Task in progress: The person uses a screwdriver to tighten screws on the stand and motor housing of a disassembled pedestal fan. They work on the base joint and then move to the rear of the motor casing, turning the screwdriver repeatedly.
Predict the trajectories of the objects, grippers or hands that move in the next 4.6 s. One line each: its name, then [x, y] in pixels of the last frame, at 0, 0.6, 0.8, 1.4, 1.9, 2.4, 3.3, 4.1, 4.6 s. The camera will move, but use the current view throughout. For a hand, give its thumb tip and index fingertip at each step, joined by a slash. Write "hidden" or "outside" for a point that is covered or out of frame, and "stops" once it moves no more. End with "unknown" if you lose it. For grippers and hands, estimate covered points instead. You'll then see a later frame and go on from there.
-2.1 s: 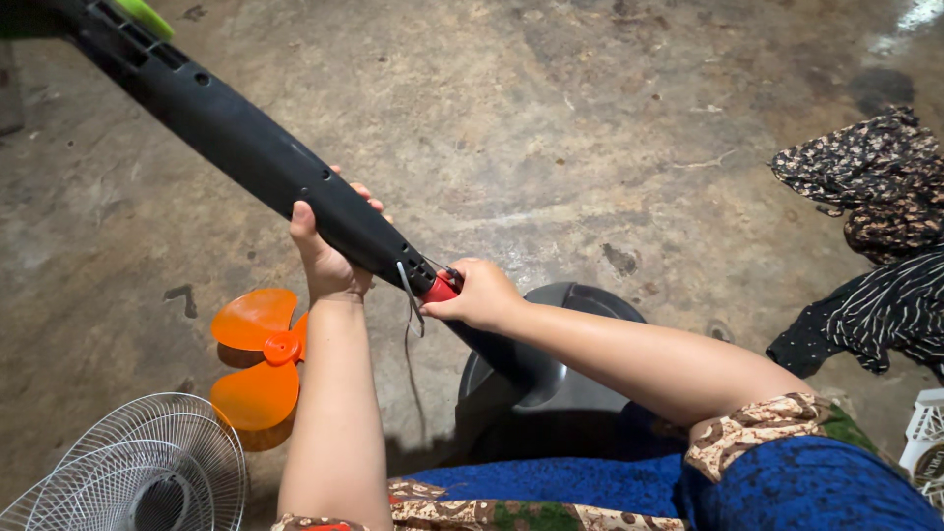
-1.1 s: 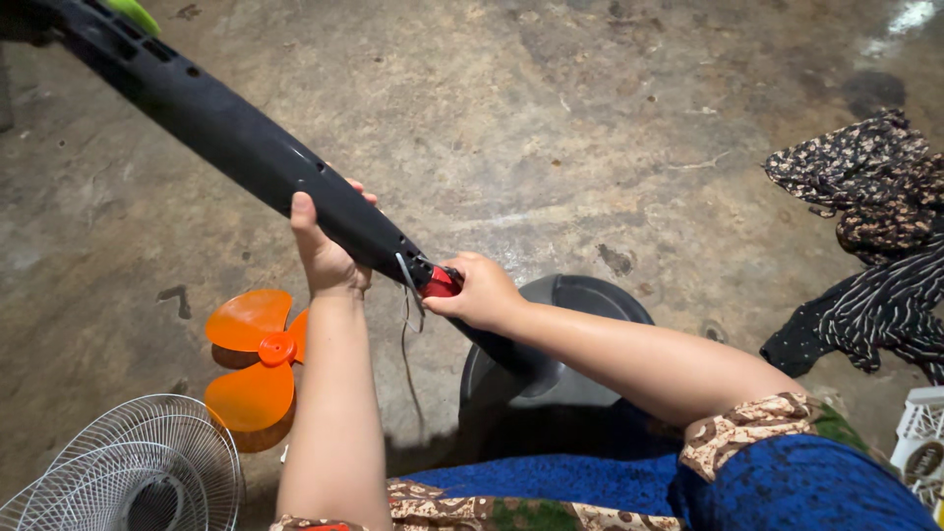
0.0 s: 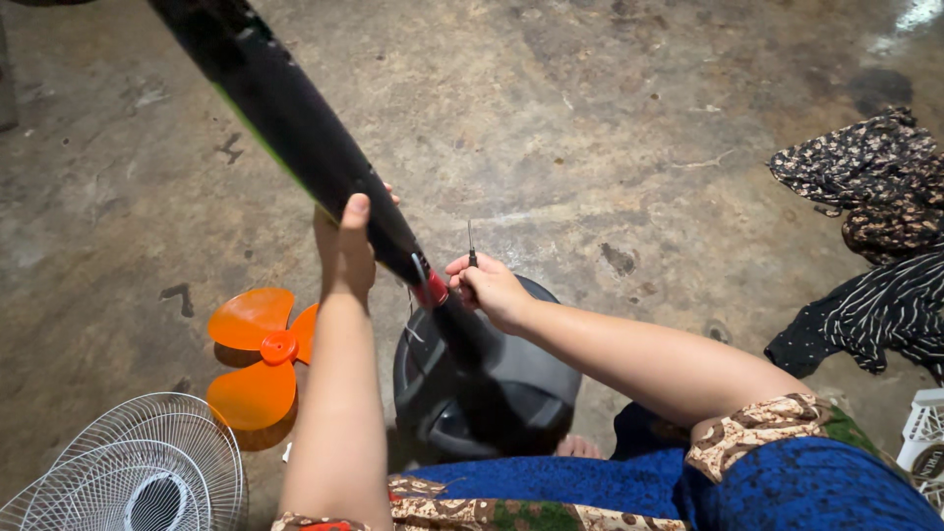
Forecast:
black and green pedestal fan body: [317, 155] [400, 174] [393, 170] [405, 175] stops
small black-handled screwdriver: [472, 252] [476, 244] [476, 250] [465, 239] [467, 232] [471, 206] [487, 182] [490, 269] [479, 236]
left hand: [363, 196]/[363, 178] [440, 222]/[410, 198] [435, 216]/[405, 193] [392, 251]/[399, 253] [469, 277]/[468, 283] [383, 247]/[394, 254] [386, 208]/[398, 217] [448, 270]/[468, 249] [431, 268]/[410, 263]
right hand: [463, 275]/[453, 269] [469, 257]/[469, 253] [466, 261]/[473, 259] [462, 255]/[460, 250] [462, 247]/[460, 243] [465, 223]/[463, 219] [470, 191]/[466, 207] [474, 285]/[474, 279] [455, 253]/[458, 252]

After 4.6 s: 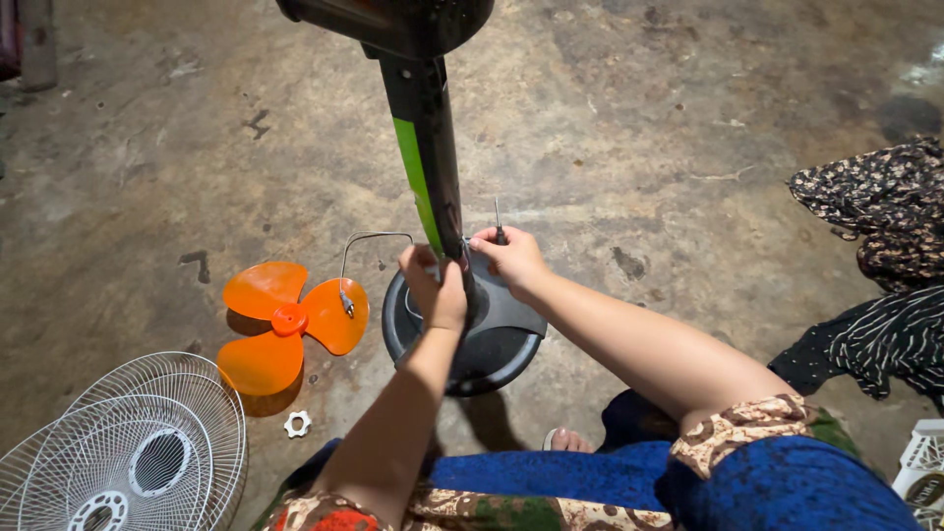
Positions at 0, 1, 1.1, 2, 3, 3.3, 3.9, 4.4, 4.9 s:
small black-handled screwdriver: [499, 229] [500, 231] [499, 232] [491, 233] [503, 247] stops
left hand: [449, 256]/[428, 249] [467, 250]/[450, 223] [467, 248]/[449, 221] [464, 249]/[442, 225] stops
right hand: [473, 243]/[476, 242] [476, 240]/[474, 243] [477, 241]/[473, 243] [473, 245]/[468, 243] [511, 262]/[506, 244] stops

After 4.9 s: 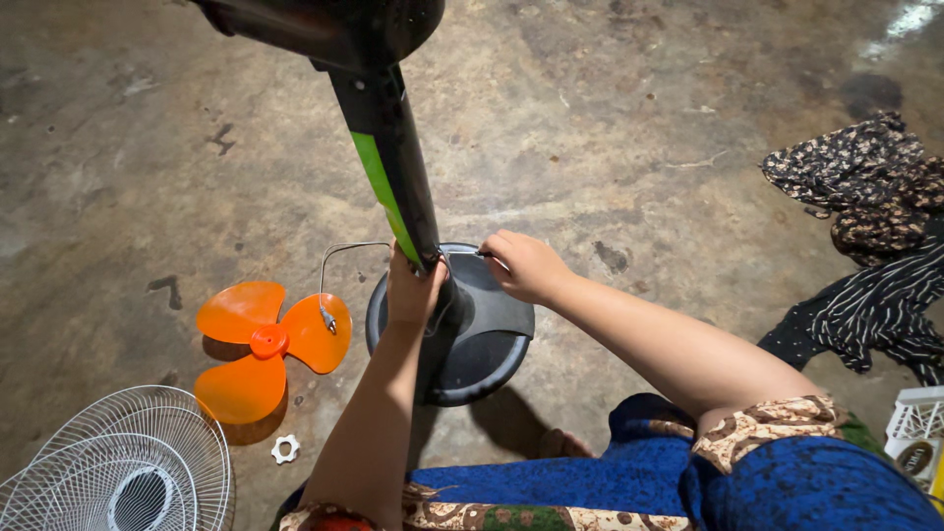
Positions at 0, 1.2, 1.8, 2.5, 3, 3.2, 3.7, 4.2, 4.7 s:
right hand: [490, 264]/[486, 254] [491, 267]/[486, 257] [491, 266]/[485, 254] [489, 266]/[485, 255] [491, 267]/[485, 255] [491, 267]/[485, 256] [479, 271]/[477, 267] [470, 264]/[475, 265] [469, 274]/[482, 254]

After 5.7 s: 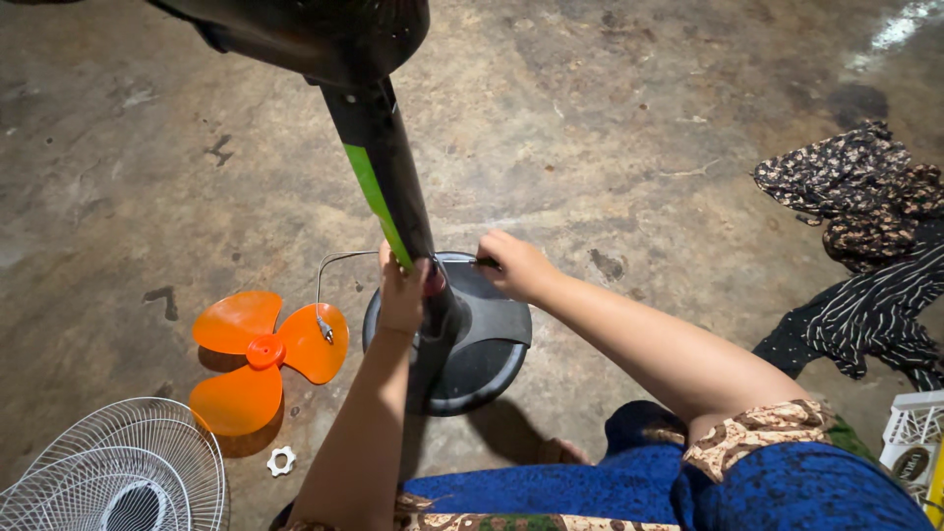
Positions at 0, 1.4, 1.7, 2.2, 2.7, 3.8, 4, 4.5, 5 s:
black and green pedestal fan body: [386, 183] [385, 184] [386, 182] [389, 187] [391, 190] [395, 186] [391, 186] [372, 184] [327, 163]
small black-handled screwdriver: [481, 261] [467, 259] [471, 268] [461, 265] [463, 264] [457, 260] [456, 267] [452, 274] [439, 265]
left hand: [427, 261]/[410, 241] [438, 272]/[413, 242] [437, 273]/[409, 238] [439, 276]/[412, 240] [441, 278]/[418, 243] [443, 275]/[423, 242] [440, 270]/[416, 239] [430, 249]/[410, 243] [402, 224]/[375, 208]
right hand: [476, 272]/[482, 258] [468, 266]/[481, 260] [461, 279]/[466, 265] [466, 275]/[472, 265] [472, 277]/[475, 266] [477, 270]/[470, 265] [460, 268]/[460, 271] [454, 277]/[460, 275] [440, 273]/[449, 267]

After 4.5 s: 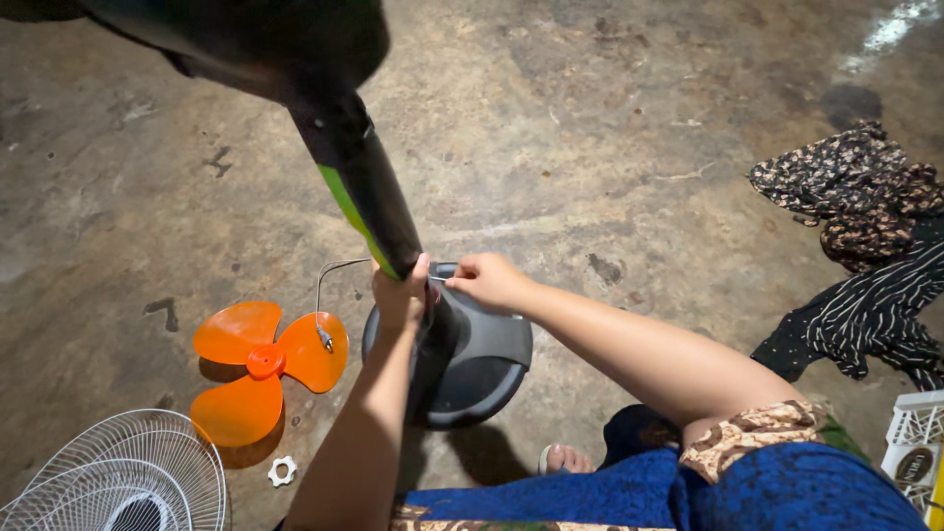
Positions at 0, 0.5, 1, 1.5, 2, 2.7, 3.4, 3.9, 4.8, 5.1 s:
black and green pedestal fan body: [367, 192] [321, 172] [270, 191] [231, 215] [246, 201] [273, 202] [290, 203] [317, 194] [390, 234] [387, 296]
small black-handled screwdriver: [448, 279] [435, 270] [414, 269] [414, 269] [417, 266] [426, 276] [432, 269] [451, 257] [417, 223] [414, 267]
left hand: [426, 254]/[405, 249] [397, 231]/[370, 215] [371, 234]/[341, 220] [345, 236]/[322, 226] [370, 237]/[337, 222] [385, 240]/[361, 226] [393, 240]/[375, 233] [414, 236]/[414, 247] [438, 280]/[391, 251] [425, 318]/[378, 279]
right hand: [450, 282]/[457, 280] [436, 279]/[444, 272] [437, 287]/[429, 275] [433, 284]/[435, 275] [437, 282]/[438, 274] [427, 275]/[432, 291] [430, 273]/[431, 282] [449, 260]/[464, 263] [379, 259]/[376, 196] [390, 316]/[356, 267]

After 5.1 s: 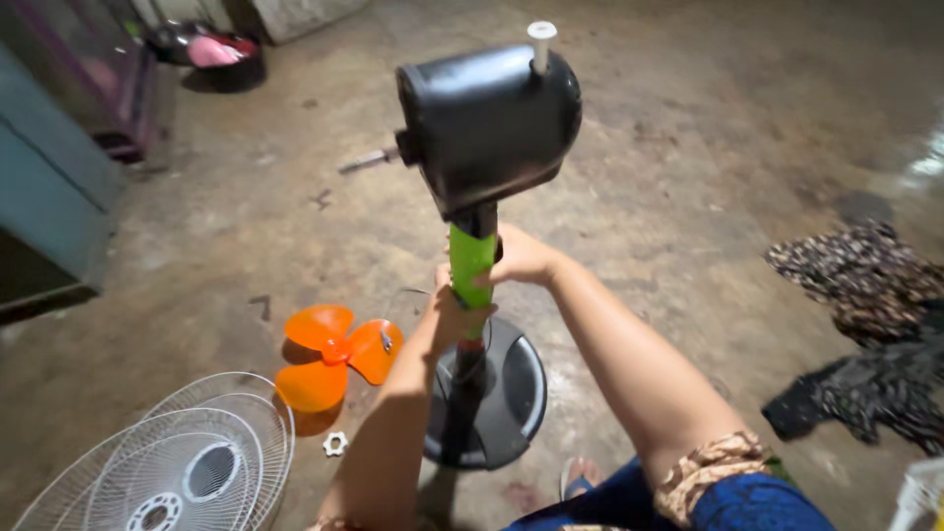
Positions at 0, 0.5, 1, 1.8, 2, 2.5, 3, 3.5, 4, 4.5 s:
black and green pedestal fan body: [472, 270] [457, 284] [451, 284] [452, 284] [457, 287] [463, 285] [461, 292] [461, 291] [465, 293] [452, 293]
small black-handled screwdriver: [500, 248] [494, 256] [502, 255] [574, 179] [598, 154] [567, 188] [551, 217] [543, 222] [546, 228] [563, 225]
left hand: [492, 302]/[461, 264] [489, 303]/[438, 282] [478, 301]/[443, 283] [482, 297]/[441, 284] [430, 297]/[412, 273] [455, 226]/[408, 147] [444, 231]/[428, 199] [449, 232]/[438, 198] [468, 244]/[445, 206] [458, 254]/[414, 203]
right hand: [475, 280]/[455, 242] [467, 282]/[450, 242] [474, 279]/[471, 264] [554, 204]/[550, 210] [586, 167]/[576, 184] [520, 192]/[511, 176] [518, 209]/[514, 198] [525, 208]/[528, 199] [514, 209]/[517, 189] [528, 213]/[544, 160]

